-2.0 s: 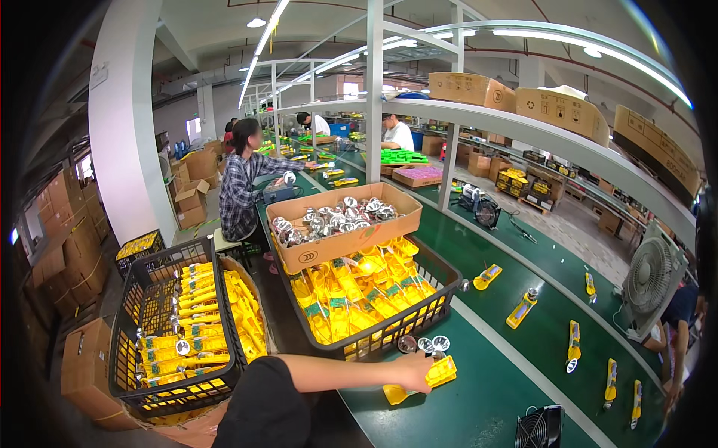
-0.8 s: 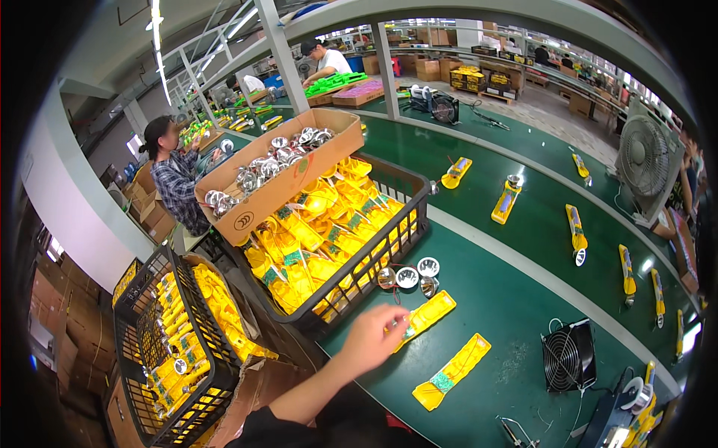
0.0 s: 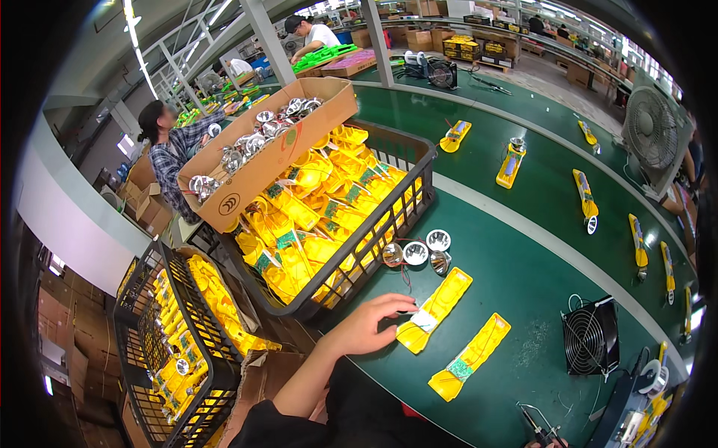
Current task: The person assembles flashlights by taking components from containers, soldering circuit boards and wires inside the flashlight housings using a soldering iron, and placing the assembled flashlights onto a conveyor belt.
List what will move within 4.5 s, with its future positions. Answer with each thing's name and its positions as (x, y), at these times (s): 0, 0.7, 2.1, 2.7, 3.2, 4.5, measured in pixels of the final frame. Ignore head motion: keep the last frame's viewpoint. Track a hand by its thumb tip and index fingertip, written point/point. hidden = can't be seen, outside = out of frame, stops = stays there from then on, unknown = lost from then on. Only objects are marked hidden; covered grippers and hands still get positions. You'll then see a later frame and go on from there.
yellow flashlight housing with circuit board: (434, 310) (456, 323) (449, 348) stops
silver reflector cup with wires: (393, 254) (393, 254) (412, 277) hidden hidden hidden
soldering iron with solder feed tube: (540, 431) (542, 434) (545, 431) (548, 382) (523, 379) (503, 383)
left hand: (397, 328)/(414, 312) (436, 345)/(441, 341) (413, 269)/(414, 264) (417, 372)/(415, 371) (421, 375)/(416, 375) (428, 373)/(420, 372)
right hand: (550, 442)/(553, 437) (550, 445)/(553, 440) (553, 441)/(556, 437) (557, 383)/(567, 376) (524, 377)/(539, 371) (505, 382)/(518, 377)

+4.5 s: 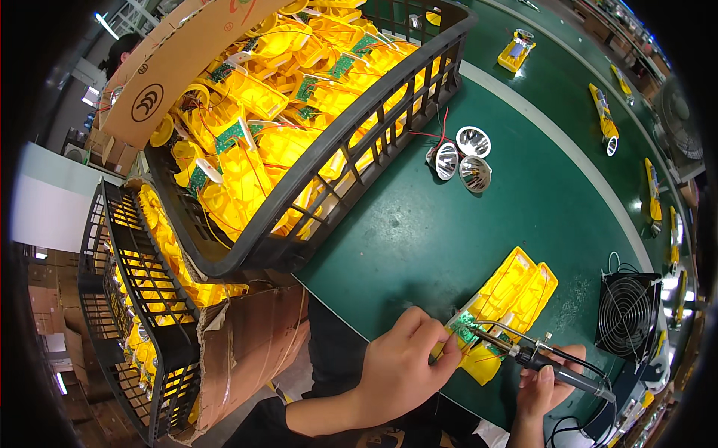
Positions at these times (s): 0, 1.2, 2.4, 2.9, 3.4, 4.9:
soldering iron with solder feed tube: (543, 363) (544, 363) (563, 367) (563, 371) (562, 374) (551, 379)
left hand: (450, 340)/(440, 341) (455, 338)/(444, 340) (436, 347)/(432, 343) (432, 367)/(441, 355) (435, 363)/(437, 359) (437, 357)/(435, 358)
right hand: (549, 366)/(557, 354) (548, 367)/(558, 354) (573, 373)/(575, 358) unknown

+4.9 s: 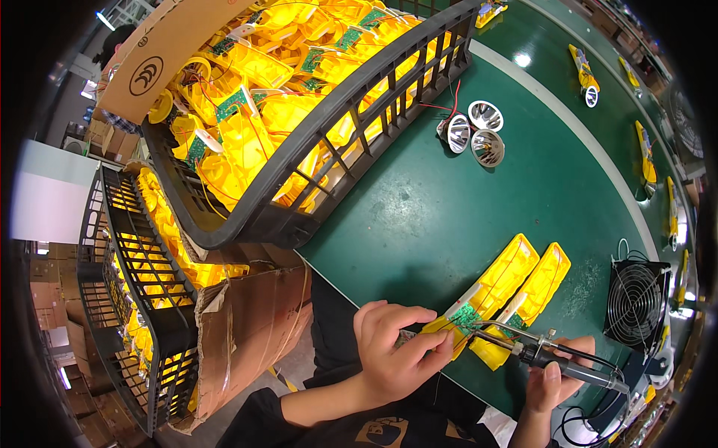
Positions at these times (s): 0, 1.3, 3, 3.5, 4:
yellow flashlight housing with circuit board: (486, 296) (493, 301) (54, 313) (115, 304) (114, 299)
soldering iron with solder feed tube: (550, 361) (604, 386) hidden hidden hidden
left hand: (441, 335)/(440, 336) (446, 347)/(436, 318) (90, 337)/(71, 323) (114, 330)/(105, 312) (122, 314)/(113, 298)
right hand: (552, 364)/(562, 347) (609, 394)/(618, 379) unknown

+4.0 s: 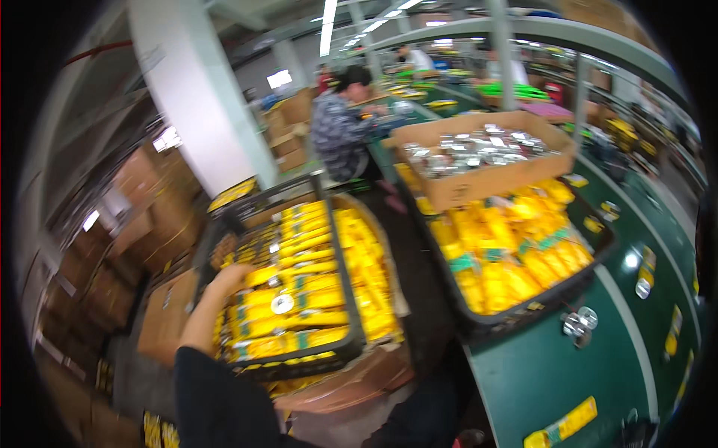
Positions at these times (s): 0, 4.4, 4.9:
left hand: (250, 288)/(255, 272) (250, 293)/(256, 273) (474, 411)/(488, 400)

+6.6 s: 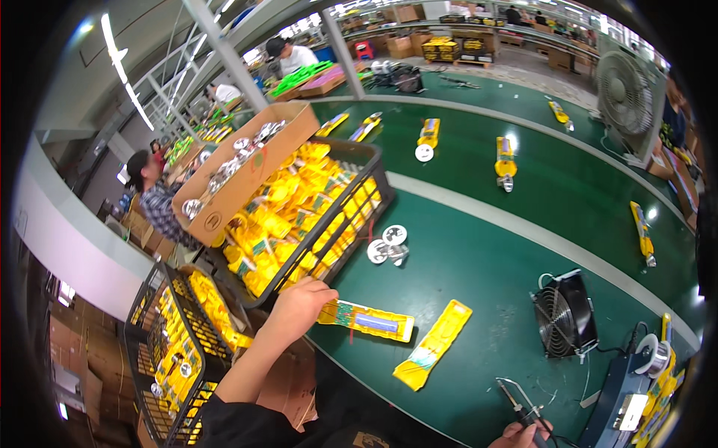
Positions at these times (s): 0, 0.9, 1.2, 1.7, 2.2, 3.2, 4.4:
soldering iron with solder feed tube: (527, 421) (485, 327) (483, 325) (511, 352) (494, 349) (481, 362) (463, 369)
yellow flashlight housing with battery and reflector: (365, 320) (337, 326) (347, 330) (348, 340) (355, 341) (364, 342) (361, 342)
left hand: (325, 301)/(334, 296) (366, 352)/(359, 333) (389, 349)/(379, 326) (367, 363)/(382, 337) (377, 371)/(382, 355) (385, 371)/(383, 362) (380, 370)/(375, 364)
right hand: (527, 423)/(534, 420) (490, 328)/(505, 314) (484, 322)/(498, 316) (513, 353)/(532, 341) (497, 351)/(514, 336) (481, 359)/(498, 352) (461, 365)/(484, 364)

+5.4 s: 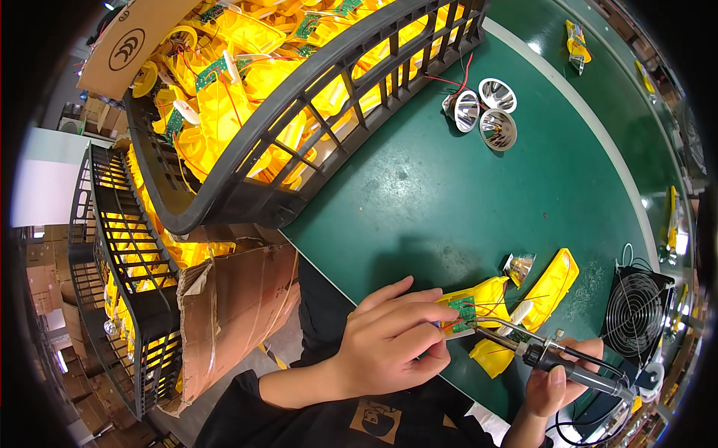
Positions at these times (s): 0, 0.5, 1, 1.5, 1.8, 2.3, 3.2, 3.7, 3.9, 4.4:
soldering iron with solder feed tube: (550, 360) (549, 360) (547, 360) (546, 361) (581, 370) (588, 371) (586, 364) (581, 360) (577, 362) (567, 357)
yellow flashlight housing with battery and reflector: (445, 315) (445, 315) (446, 315) (447, 314) (446, 313) (438, 310) (425, 285) (430, 287) stops
left hand: (435, 334)/(434, 337) (434, 335)/(433, 339) (435, 334)/(433, 338) (437, 333)/(434, 338) (435, 332)/(435, 336) (433, 330)/(434, 331) (327, 336)/(344, 332) (420, 339)/(428, 341) (433, 335)/(439, 333) (436, 321)/(443, 314)
right hand: (557, 371)/(569, 350) (560, 371)/(571, 350) (556, 369)/(567, 349) (557, 372)/(569, 354) (592, 382)/(603, 371) (603, 383)/(605, 366) (602, 374)/(603, 355) (591, 371)/(599, 350) (592, 372)/(595, 349) (572, 369)/(584, 345)

